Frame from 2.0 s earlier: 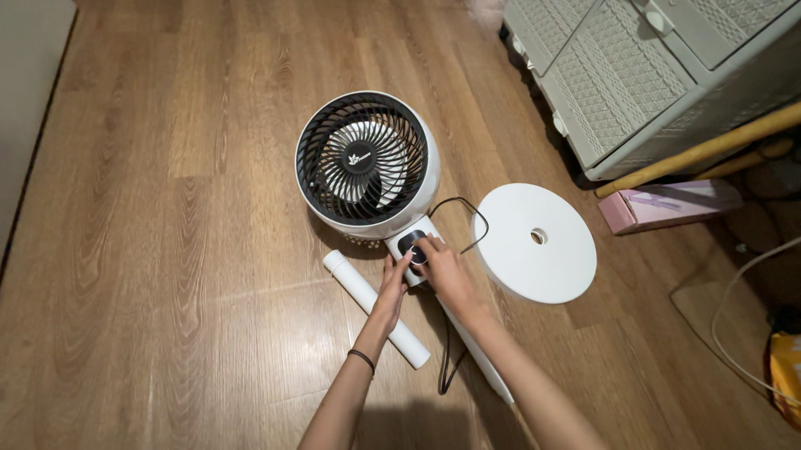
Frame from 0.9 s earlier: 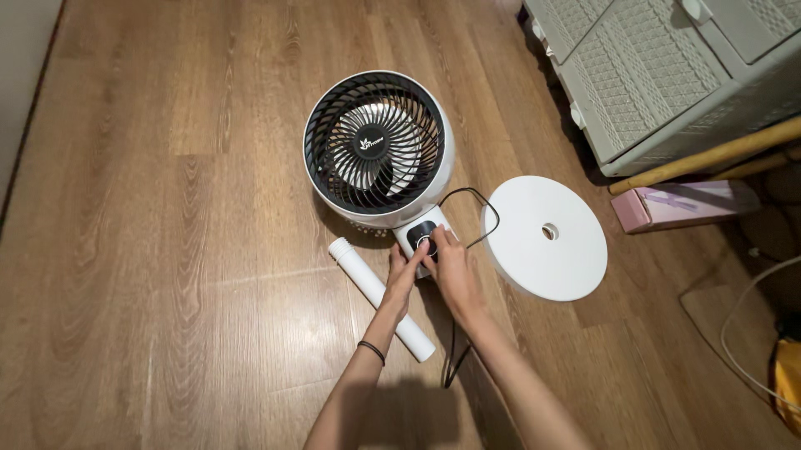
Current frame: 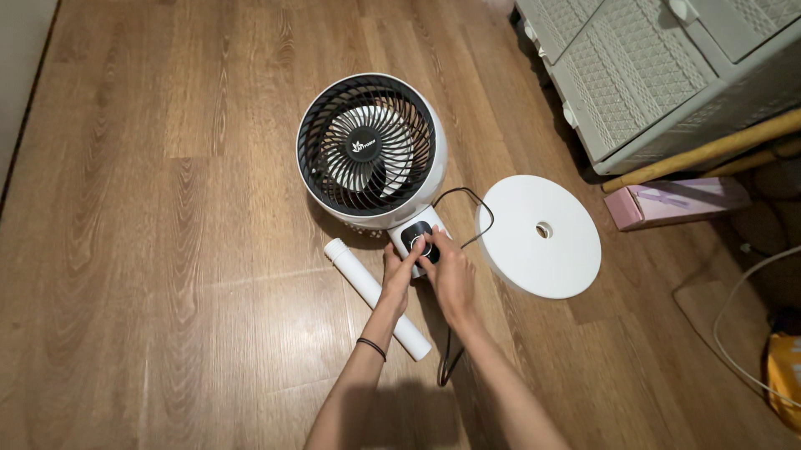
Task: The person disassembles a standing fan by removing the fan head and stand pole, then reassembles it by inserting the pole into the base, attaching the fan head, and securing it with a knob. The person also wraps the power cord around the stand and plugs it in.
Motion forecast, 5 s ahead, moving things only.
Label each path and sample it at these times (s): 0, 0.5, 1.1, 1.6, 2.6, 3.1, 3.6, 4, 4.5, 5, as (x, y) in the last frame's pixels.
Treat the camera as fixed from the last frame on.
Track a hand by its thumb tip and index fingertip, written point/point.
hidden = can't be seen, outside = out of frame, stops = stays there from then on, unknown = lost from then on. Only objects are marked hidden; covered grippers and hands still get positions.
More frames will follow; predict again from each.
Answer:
left hand: (420, 242)/(405, 236) (418, 242)/(406, 235) (420, 241)/(408, 236) (383, 240)/(405, 241) (366, 267)/(344, 242) (381, 273)/(359, 240) (440, 246)/(424, 236) (430, 256)/(418, 234) (413, 224)/(387, 214) (417, 227)/(386, 218)
right hand: (423, 258)/(434, 228) (422, 256)/(435, 230) (421, 259)/(435, 228) (417, 253)/(427, 234) (413, 319)/(417, 290) (438, 291)/(461, 260) (436, 291)/(448, 281) (435, 291)/(448, 282) (440, 291)/(452, 280) (440, 295)/(450, 283)

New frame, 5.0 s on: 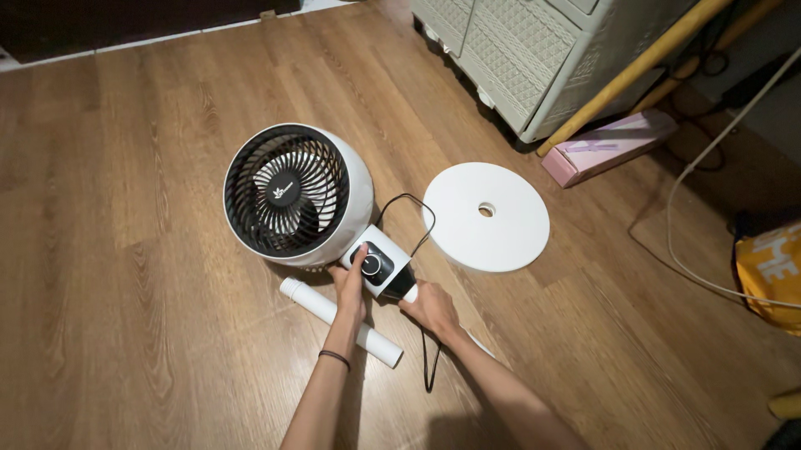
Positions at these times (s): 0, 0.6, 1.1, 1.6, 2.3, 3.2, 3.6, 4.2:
white stand pole tube: (339, 321) (341, 326) (338, 332) (383, 322) (559, 147) (521, 151) stops
left hand: (363, 249)/(337, 248) (358, 307)/(359, 302) (352, 332)/(357, 325) (352, 333)/(357, 300) (521, 204)/(509, 186) (508, 203)/(496, 188) stops
right hand: (402, 305)/(410, 291) (398, 306)/(410, 290) (370, 375)/(372, 339) (425, 325)/(428, 310) (538, 139)/(545, 138) (502, 147)/(507, 147) (498, 155)/(504, 156) (534, 143)/(518, 118)

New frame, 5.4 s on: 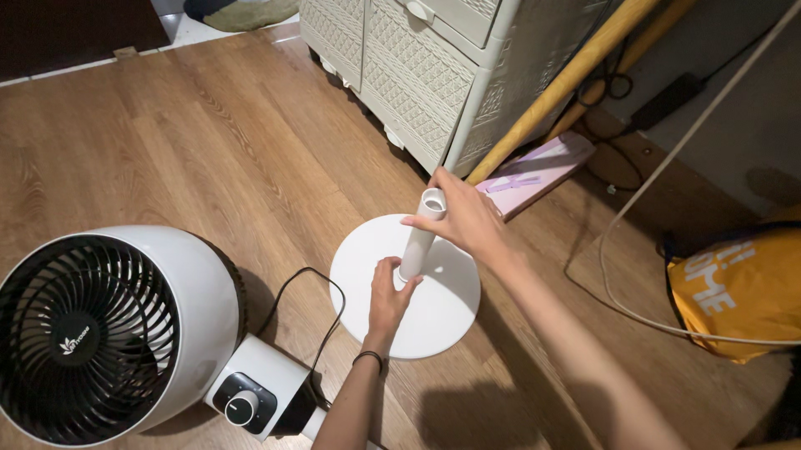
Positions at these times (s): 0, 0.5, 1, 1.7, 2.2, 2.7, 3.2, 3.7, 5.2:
right hand: (410, 226)/(436, 196) (411, 228)/(441, 203) (412, 238)/(433, 206) (407, 248)/(416, 207) (406, 246)/(423, 208) (398, 250)/(423, 220) (401, 254)/(426, 223) (404, 254)/(426, 222) (397, 261)/(418, 238)

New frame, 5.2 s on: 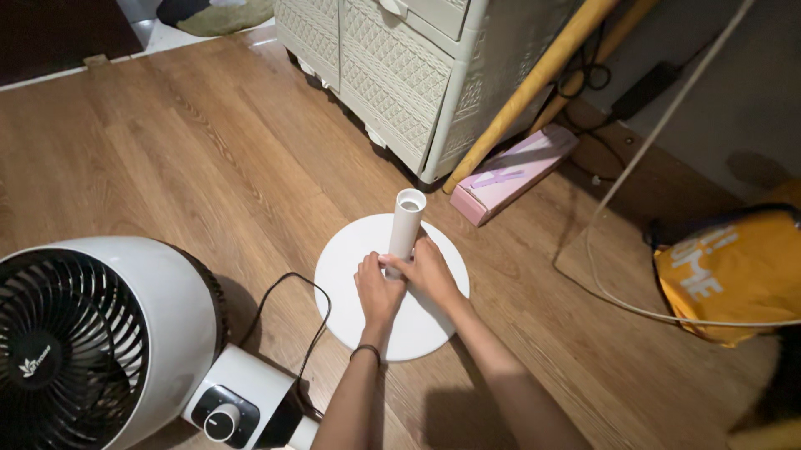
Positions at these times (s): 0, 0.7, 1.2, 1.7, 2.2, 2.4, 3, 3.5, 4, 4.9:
fan head with control box and upper pole: (118, 352) (118, 352) (118, 352) (118, 352) (118, 352) (118, 352) (118, 352) (118, 352) (105, 354) (83, 311)
round fan control knob: (220, 424) (220, 424) (220, 424) (220, 424) (220, 424) (220, 424) (220, 424) (220, 424) (220, 424) (210, 400)
left hand: (402, 271)/(386, 266) (401, 280)/(388, 268) (403, 282)/(390, 269) (402, 283)/(390, 267) (402, 284)/(392, 269) (398, 286)/(394, 265) (399, 282)/(396, 260) (391, 272)/(387, 253) (319, 365)/(323, 356) (181, 365)/(205, 347)
right hand: (383, 263)/(404, 239) (383, 270)/(403, 239) (392, 273)/(403, 248) (388, 270)/(406, 250) (386, 271)/(403, 252) (390, 275)/(399, 256) (388, 271)/(405, 255) (397, 283)/(420, 265) outside/(312, 396) (288, 428)/(310, 369)

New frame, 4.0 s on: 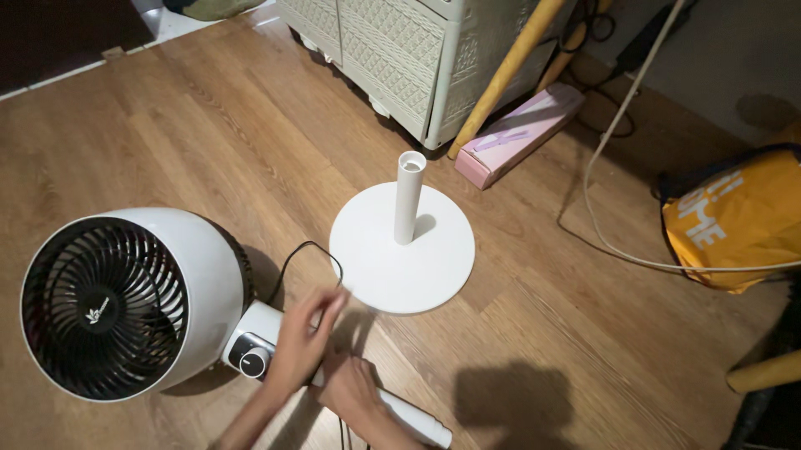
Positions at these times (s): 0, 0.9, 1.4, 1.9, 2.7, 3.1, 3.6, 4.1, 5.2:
fan head with control box and upper pole: (153, 310) (132, 273) (35, 77) outside outside outside outside outside outside
round fan control knob: (253, 364) (243, 339) (177, 188) outside outside outside outside outside outside
left hand: (333, 311)/(336, 304) (216, 314)/(235, 302) (143, 149)/(148, 138) outside outside outside outside outside outside
right hand: (313, 388)/(330, 343) (310, 365)/(326, 317) (289, 247)/(296, 200) (395, 164)/(418, 136) (410, 70)/(449, 52) (420, 105)/(446, 94) (402, 124)/(432, 114) (412, 154)/(424, 129) (411, 172)/(422, 136)

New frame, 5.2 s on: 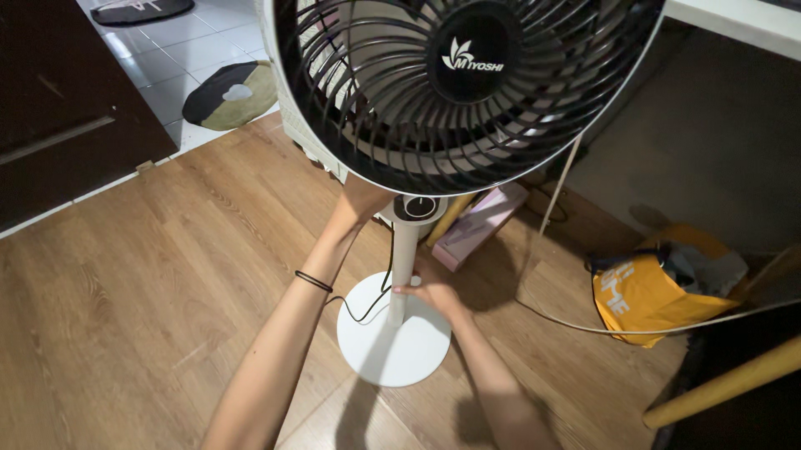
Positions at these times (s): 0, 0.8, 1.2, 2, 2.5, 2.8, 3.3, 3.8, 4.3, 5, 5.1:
fan head with control box and upper pole: (451, 98) (469, 105) (454, 103) (462, 107) (454, 95) (461, 93) (484, 116) (488, 122) (454, 114) (465, 100) (464, 101)
round fan control knob: (421, 206) (415, 216) (411, 215) (423, 205) (419, 204) (419, 202) (432, 196) (435, 198) (419, 198) stops
left hand: (414, 173)/(412, 152) (401, 180)/(405, 164) (399, 180)/(402, 162) (421, 174)/(422, 153) (412, 174)/(407, 143) (420, 176)/(413, 152) (439, 175)/(427, 147) (442, 180)/(425, 146) (418, 172)/(416, 157) stops

